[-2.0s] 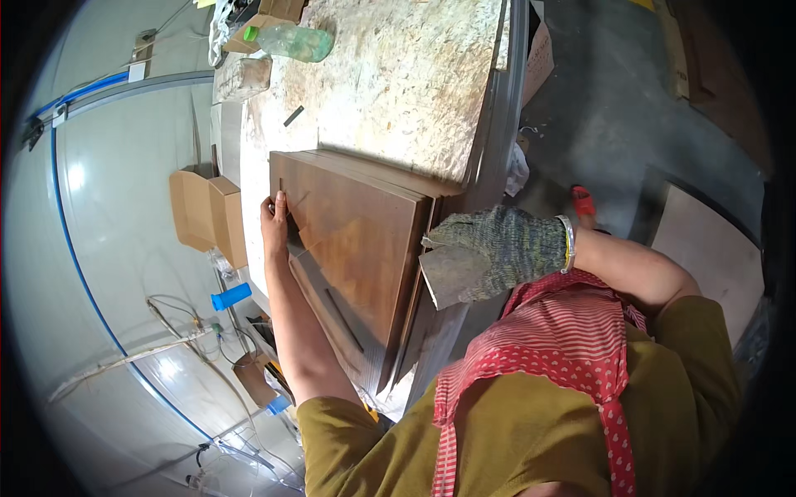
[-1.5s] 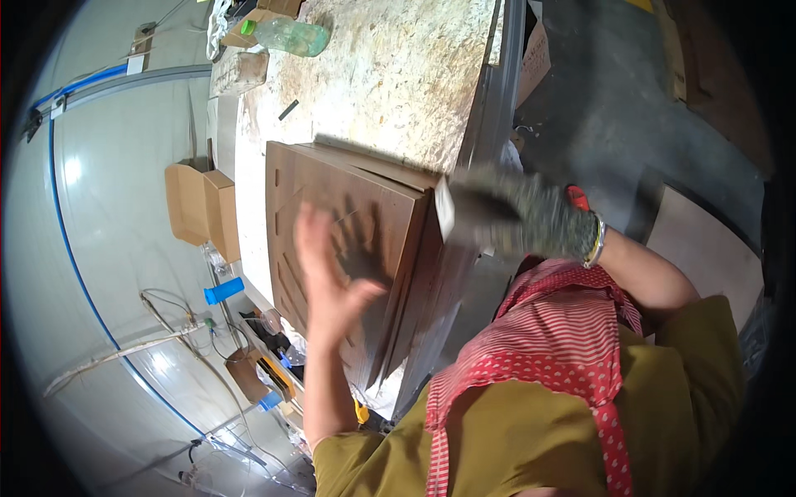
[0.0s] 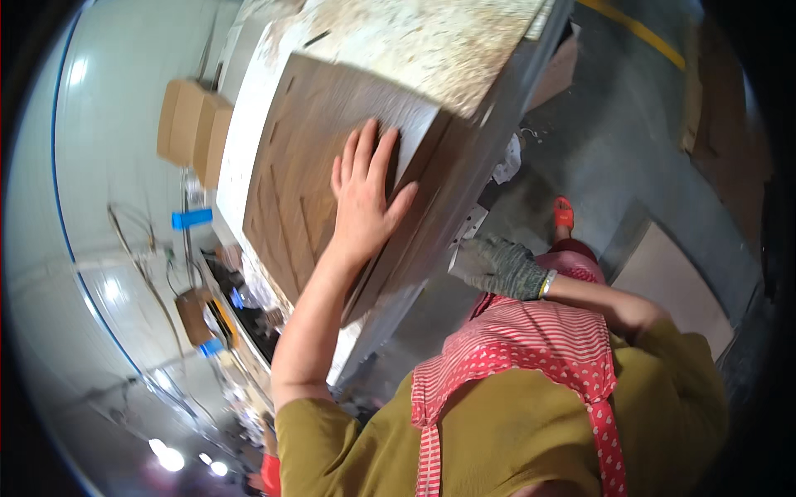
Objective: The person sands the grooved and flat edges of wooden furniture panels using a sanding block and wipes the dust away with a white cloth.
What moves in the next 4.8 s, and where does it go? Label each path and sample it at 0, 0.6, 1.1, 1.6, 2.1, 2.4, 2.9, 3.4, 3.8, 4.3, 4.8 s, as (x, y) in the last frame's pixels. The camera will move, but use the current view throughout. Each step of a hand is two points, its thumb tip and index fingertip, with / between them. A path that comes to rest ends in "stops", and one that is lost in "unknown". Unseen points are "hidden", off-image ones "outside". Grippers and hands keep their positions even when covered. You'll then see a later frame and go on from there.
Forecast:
grey sanding block: (463, 258) (382, 342) (368, 338) (348, 318) (390, 309) (368, 314) (327, 307) (289, 242) (275, 239) (255, 229) (247, 245)
left hand: (405, 187)/(388, 131) (388, 352)/(361, 338) (358, 342)/(349, 334) (365, 324)/(354, 326) (401, 314)/(377, 311) (381, 315)/(356, 318) (345, 319)/(321, 310) (279, 248)/(288, 232) (265, 247)/(276, 231) (246, 238)/(257, 219) (240, 254)/(248, 233)
right hand: (470, 263)/(458, 241) (395, 357)/(361, 324) (375, 250)/(327, 249) (373, 246)/(321, 249) (374, 245)/(322, 251) (379, 247)/(325, 252) (305, 212)/(278, 194) (280, 156)/(267, 140) (277, 159)/(264, 145) stops

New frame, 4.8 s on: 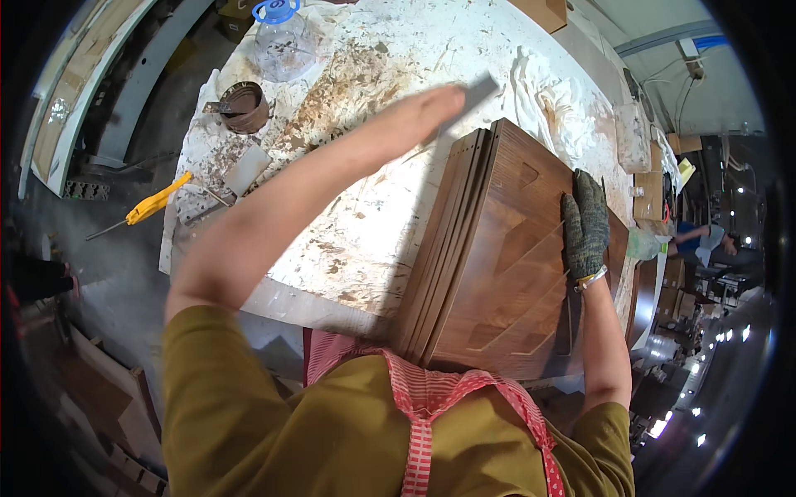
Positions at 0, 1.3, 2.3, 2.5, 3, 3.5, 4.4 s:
grey sanding block: (468, 99) (605, 164) (626, 231) (590, 251) (622, 239) (623, 275) hidden
left hand: (471, 99)/(470, 89) (576, 147)/(562, 140) (556, 284)/(573, 246) unknown
right hand: (568, 200)/(580, 176) (602, 209)/(595, 181) (611, 228)/(611, 211) (578, 241)/(591, 219) (610, 234)/(609, 224) (607, 269)/(622, 260) (590, 170)/(597, 137)

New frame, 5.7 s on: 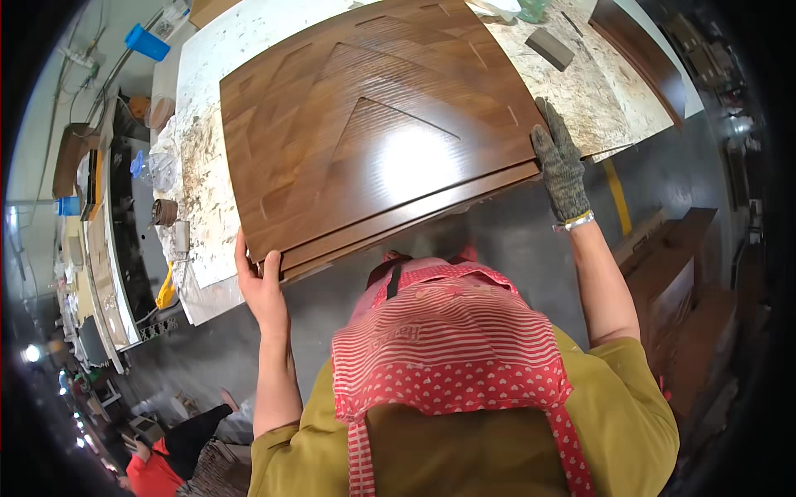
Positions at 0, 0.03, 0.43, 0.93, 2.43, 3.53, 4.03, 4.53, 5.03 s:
left hand: (271, 253)/(242, 228) (271, 250)/(242, 227) (287, 253)/(250, 226) (291, 250)/(261, 231) (295, 254)/(274, 239) (291, 242)/(266, 232) (279, 235)/(262, 233) (311, 252)/(279, 233) (310, 247)/(278, 238)
right hand: (531, 131)/(541, 103) (532, 129)/(540, 101) (527, 143)/(536, 108) (520, 147)/(537, 121) (515, 161)/(529, 145) (503, 160)/(521, 137) (503, 156)/(517, 153) (506, 175)/(518, 138) (504, 169)/(518, 148)

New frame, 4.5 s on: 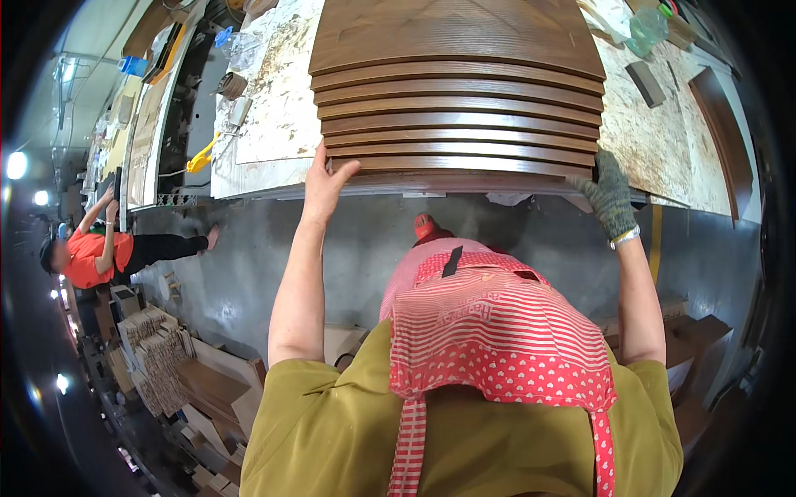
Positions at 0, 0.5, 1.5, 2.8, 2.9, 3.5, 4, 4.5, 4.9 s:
stack of brown wooden panels: (458, 72) (456, 82) (441, 28) stops
wide flat metal scraper: (239, 112) (239, 112) (239, 112) (239, 112) (239, 112) (231, 96) (236, 60) stops
left hand: (359, 165)/(336, 137) (360, 160)/(333, 142) (288, 79)/(296, 76) (401, 93)/(393, 47) (388, 144)/(393, 115) (202, 120)/(202, 118) (231, 82)/(231, 84) (210, 77)/(211, 78) (216, 77)/(217, 79)
right hand: (569, 174)/(591, 147) (569, 166)/(589, 155) (651, 128)/(648, 124) outside (330, 20)/(315, 12) (227, 97)/(234, 96) (235, 48)/(239, 59) (237, 49)/(236, 57) (233, 61)/(237, 63)

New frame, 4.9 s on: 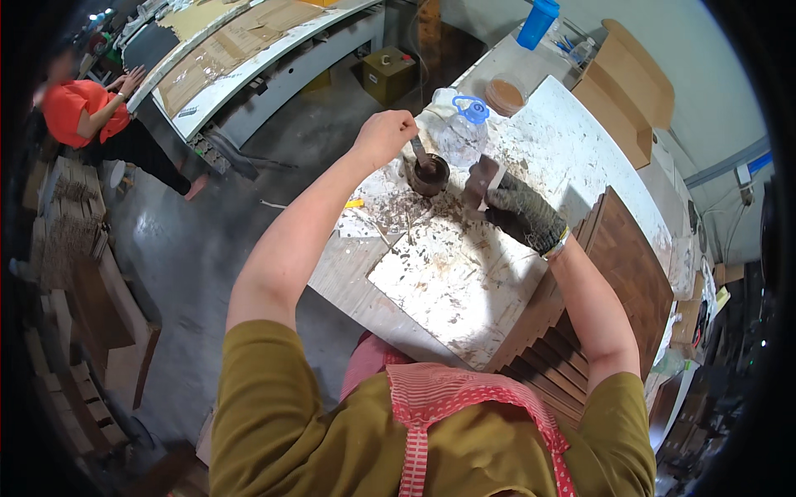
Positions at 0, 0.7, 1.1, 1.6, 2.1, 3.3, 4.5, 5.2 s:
wide flat metal scraper: (481, 183) (471, 180) (491, 204) (478, 177) (443, 165) (455, 184) (582, 353) (562, 447)
left hand: (417, 132)/(409, 128) (451, 198)/(463, 168) (464, 207)/(482, 176) (426, 138)/(417, 136) (410, 122)/(404, 124) (402, 169)/(400, 171) (564, 233)/(577, 213) (592, 276)/(604, 263)
right hand: (489, 192)/(473, 177) (477, 199)/(482, 182) (507, 188)/(489, 191) (486, 192)/(488, 165) (465, 174)/(450, 158) (474, 187)/(452, 185) (598, 372)/(571, 343) (555, 449)/(570, 451)

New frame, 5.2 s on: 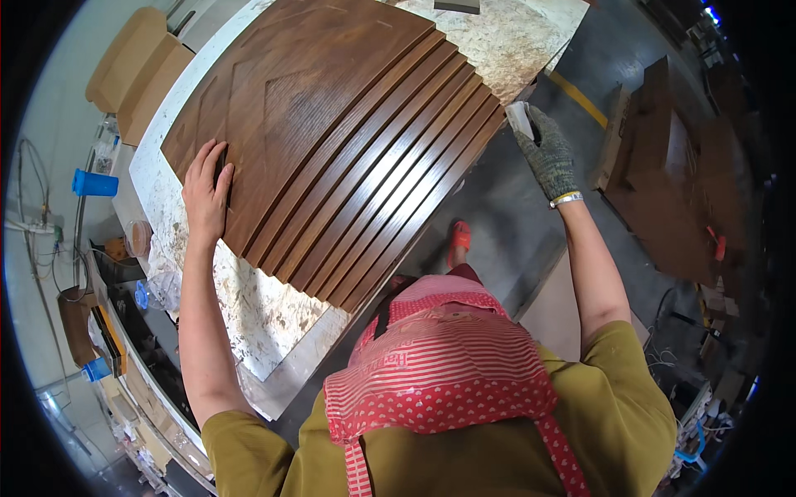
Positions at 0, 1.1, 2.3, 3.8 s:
wide flat metal scraper: (520, 122) (511, 108) (458, 151) (346, 326)
right hand: (520, 134)/(531, 108) (511, 119)/(521, 93) (464, 167)/(468, 134) (362, 339)/(346, 316)

